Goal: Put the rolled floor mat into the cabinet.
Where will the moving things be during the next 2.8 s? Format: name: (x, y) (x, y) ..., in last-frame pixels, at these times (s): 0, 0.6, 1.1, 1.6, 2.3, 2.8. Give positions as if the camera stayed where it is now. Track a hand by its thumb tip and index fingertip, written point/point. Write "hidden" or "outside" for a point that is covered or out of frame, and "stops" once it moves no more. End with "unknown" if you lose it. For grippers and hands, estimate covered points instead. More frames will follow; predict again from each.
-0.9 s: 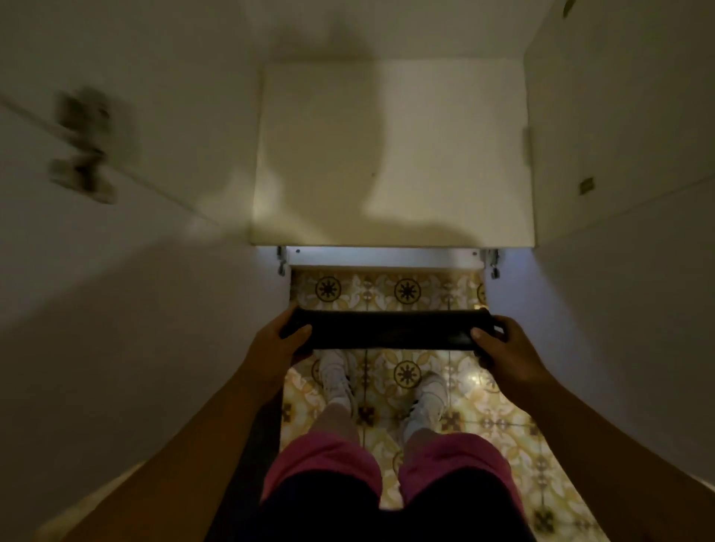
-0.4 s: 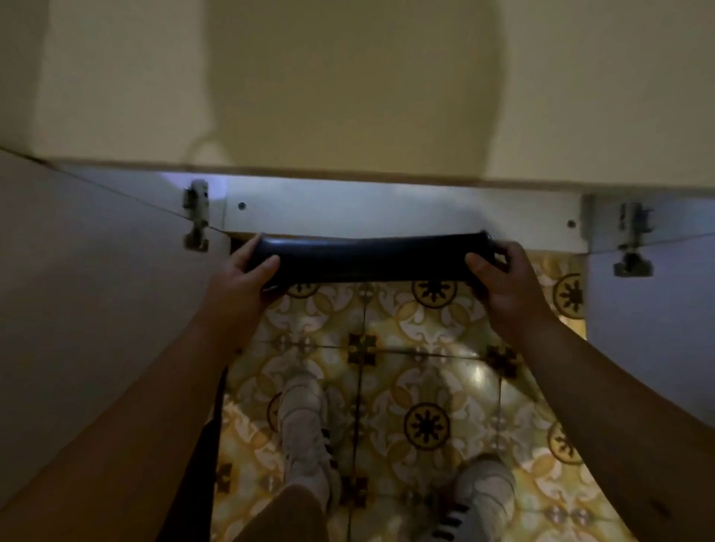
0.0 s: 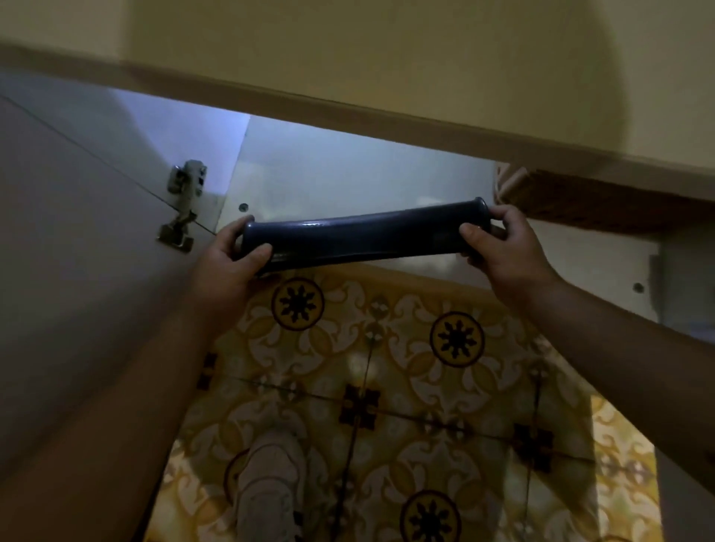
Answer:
dark rolled floor mat: (366, 236) (347, 208) (329, 185) (265, 150) stops
left hand: (265, 250)/(256, 219) (280, 256)/(243, 230) (270, 259)/(247, 245) (243, 227)/(225, 222) (268, 231)/(218, 217) (271, 252)/(220, 225)
right hand: (463, 228)/(473, 212) (416, 170)/(453, 171) (310, 203)/(340, 194) (264, 183)/(283, 157) (273, 176)/(283, 141) (312, 198)/(313, 150)

